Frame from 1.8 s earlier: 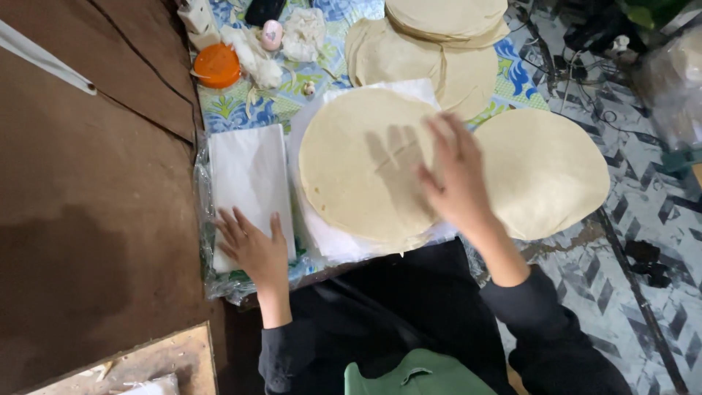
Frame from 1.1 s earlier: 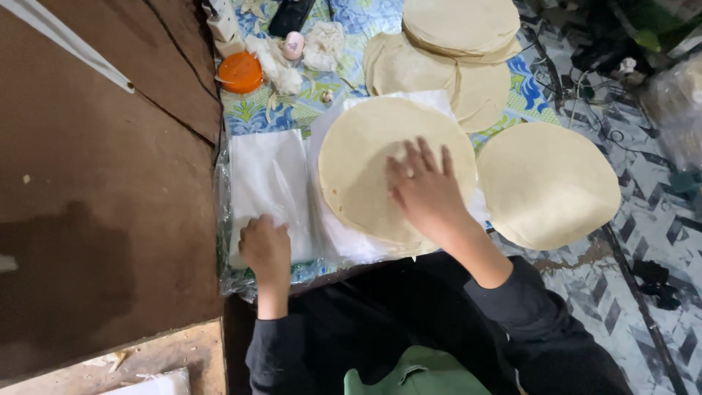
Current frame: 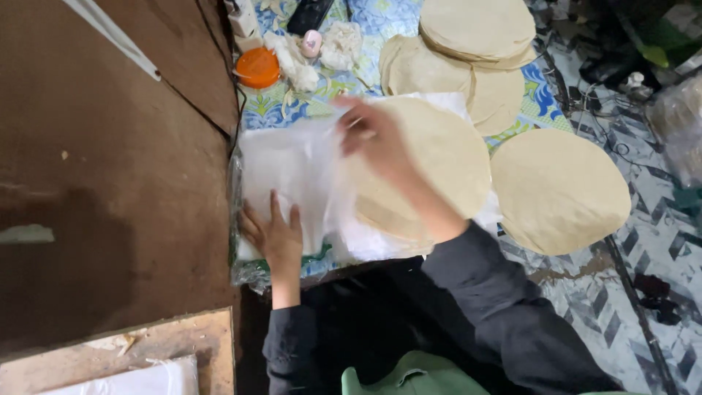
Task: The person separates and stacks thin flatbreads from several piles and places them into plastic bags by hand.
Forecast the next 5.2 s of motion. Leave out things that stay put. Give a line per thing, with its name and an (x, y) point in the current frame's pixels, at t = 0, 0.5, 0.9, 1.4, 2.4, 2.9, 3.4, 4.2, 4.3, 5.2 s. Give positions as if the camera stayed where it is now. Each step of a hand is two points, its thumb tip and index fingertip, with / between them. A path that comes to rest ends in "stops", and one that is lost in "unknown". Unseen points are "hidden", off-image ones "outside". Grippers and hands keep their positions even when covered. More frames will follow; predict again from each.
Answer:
clear plastic sheet: (320, 181) (393, 165) (392, 164) (389, 162) (386, 164) (399, 171) stops
clear plastic sheet: (280, 187) (280, 187) (280, 187) (280, 187) (280, 187) (250, 192) stops
left hand: (298, 211)/(278, 192) (320, 179)/(306, 162) (336, 184)/(319, 178) (324, 185)/(324, 194) (365, 151)/(351, 129) (294, 176)/(273, 170) (362, 168)/(349, 147) (429, 191)/(410, 146) stops
right hand: (353, 139)/(333, 107) (466, 126)/(468, 97) (473, 153)/(482, 122) (468, 187)/(472, 147) (402, 140)/(410, 104) (464, 133)/(470, 120) (492, 195)/(502, 176) (612, 180)/(613, 182) (613, 181)/(614, 180) (627, 197)/(629, 196)

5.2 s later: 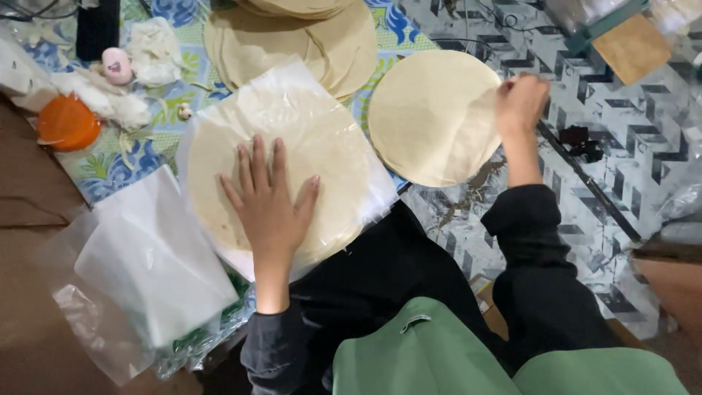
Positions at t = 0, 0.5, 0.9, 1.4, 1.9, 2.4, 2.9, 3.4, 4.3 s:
right hand: (503, 88)/(505, 86) (484, 87)/(486, 86) (481, 87)/(488, 73) (484, 87)/(488, 82) (482, 80)/(480, 70) (483, 77)/(481, 55) (489, 78)/(490, 39) (477, 103)/(479, 98) (446, 112)/(449, 117)

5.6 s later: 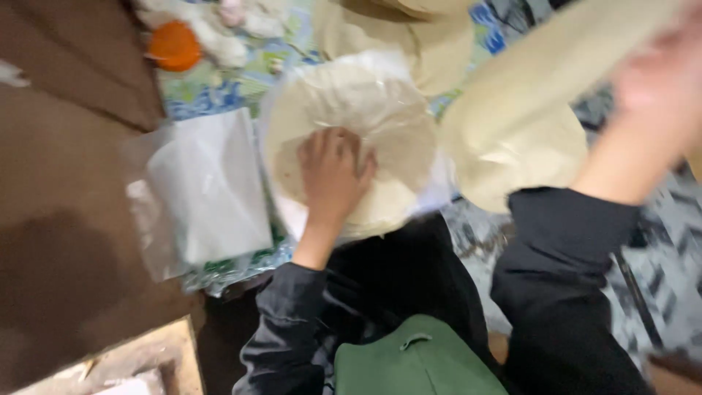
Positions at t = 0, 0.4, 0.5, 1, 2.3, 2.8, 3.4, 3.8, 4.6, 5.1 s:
clear plastic sheet: (195, 193) (195, 193) (195, 193) (195, 193) (195, 193) (195, 193) (202, 183) (201, 185) (271, 147) (352, 210)
thin round flatbread: (548, 71) (580, 87) (499, 196) (345, 136) (343, 124) stops
left hand: (370, 151)/(354, 140) (402, 164)/(349, 107) (397, 192)/(354, 123) (286, 123)/(277, 127) (299, 152)/(285, 150) (292, 186)/(255, 168) (252, 203)/(238, 194) (251, 203)/(237, 195) (289, 215)/(282, 208) (302, 222)/(302, 205)
right hand: outside outside/(692, 73) (668, 141)/(611, 124) (416, 80)/(410, 59) (408, 118)/(406, 68) (423, 152)/(419, 94) (450, 147)/(440, 137) (454, 169)/(451, 166) (353, 248)/(340, 204) (353, 222)/(333, 214)

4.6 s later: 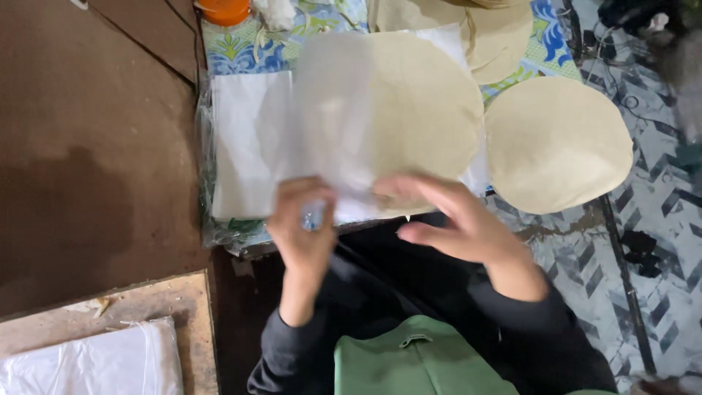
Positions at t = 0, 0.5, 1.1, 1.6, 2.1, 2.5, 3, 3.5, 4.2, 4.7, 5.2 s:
clear plastic sheet: (327, 126) (398, 203) (388, 113) (389, 124) (394, 105) (389, 111) (384, 115) (389, 125) stops
left hand: (334, 197)/(331, 189) (348, 206)/(348, 189) (343, 97)/(318, 64) (323, 110)/(300, 82) (331, 152)/(276, 105) (330, 177)/(285, 129) (376, 123)/(367, 83) (380, 139)/(350, 97) (376, 136)/(351, 96) (374, 137)/(347, 99) (376, 145)/(350, 106)
right hand: (400, 240)/(392, 194) (403, 214)/(382, 203) (437, 98)/(457, 50) (459, 91)/(465, 58) (480, 127)/(486, 87) (481, 165)/(472, 152) (398, 109)/(402, 72) (472, 150)/(482, 118) (486, 162)/(501, 154) (494, 159)/(499, 153) (568, 159)/(588, 144)

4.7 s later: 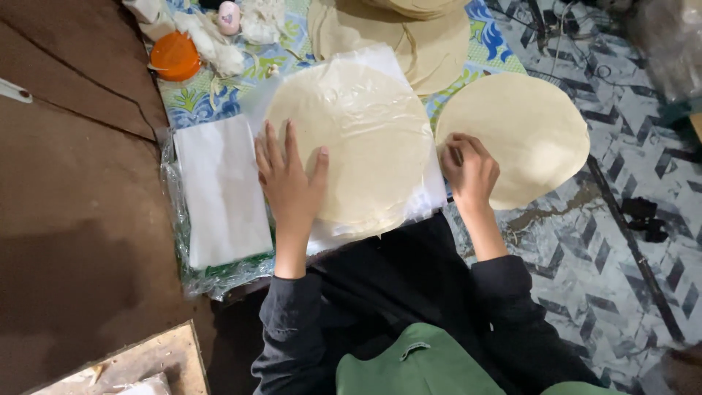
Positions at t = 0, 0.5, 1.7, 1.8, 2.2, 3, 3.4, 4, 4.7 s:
thin round flatbread: (512, 139) (512, 139) (505, 141) (503, 141) (474, 180) (313, 98) (326, 113) (334, 141) (406, 105)
left hand: (324, 152)/(289, 122) (327, 159)/(294, 127) (323, 152)/(291, 122) (323, 151)/(290, 121) (399, 215)/(362, 152) (271, 120)/(270, 128) (280, 113)/(280, 117) (276, 157)/(278, 156) (382, 137)/(377, 120)
right hand: (448, 150)/(451, 143) (519, 136)/(533, 119) (533, 112)/(536, 94) (527, 121)/(527, 100) (485, 229)/(472, 215) (389, 79)/(391, 58) (388, 60)/(373, 45) (410, 105)/(402, 101) (437, 70)/(423, 66)

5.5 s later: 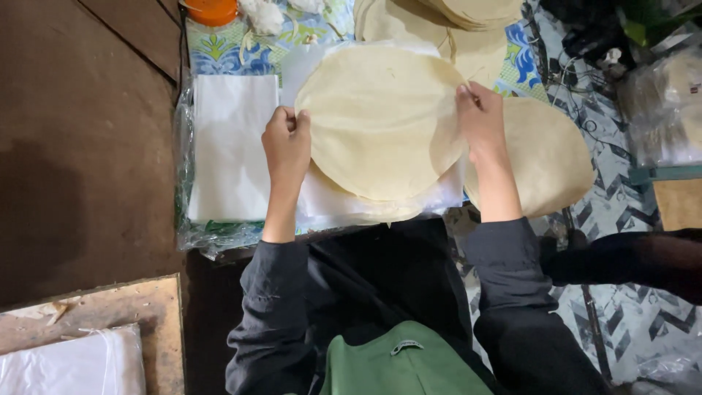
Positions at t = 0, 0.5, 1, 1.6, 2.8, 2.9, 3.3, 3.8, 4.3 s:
thin round flatbread: (382, 122) (378, 125) (380, 124) (387, 124) (367, 144) stops
clear plastic sheet: (234, 147) (234, 147) (234, 147) (234, 147) (228, 154) (226, 151) (228, 155) (370, 112) (366, 131)
left hand: (304, 111)/(300, 119) (321, 137)/(293, 118) (315, 112)/(280, 93) (314, 84)/(293, 62) (242, 182)/(235, 165) (249, 182)/(240, 168) (277, 202)/(259, 178) (278, 179)/(271, 176) (315, 176)/(291, 185)
right hand: (459, 88)/(452, 101) (442, 115)/(462, 77) (438, 108)/(458, 67) (442, 80)/(442, 59) (326, 152)/(315, 123) (283, 169)/(272, 143) (267, 146)/(243, 114) (460, 95)/(453, 74) (444, 159)/(454, 109)

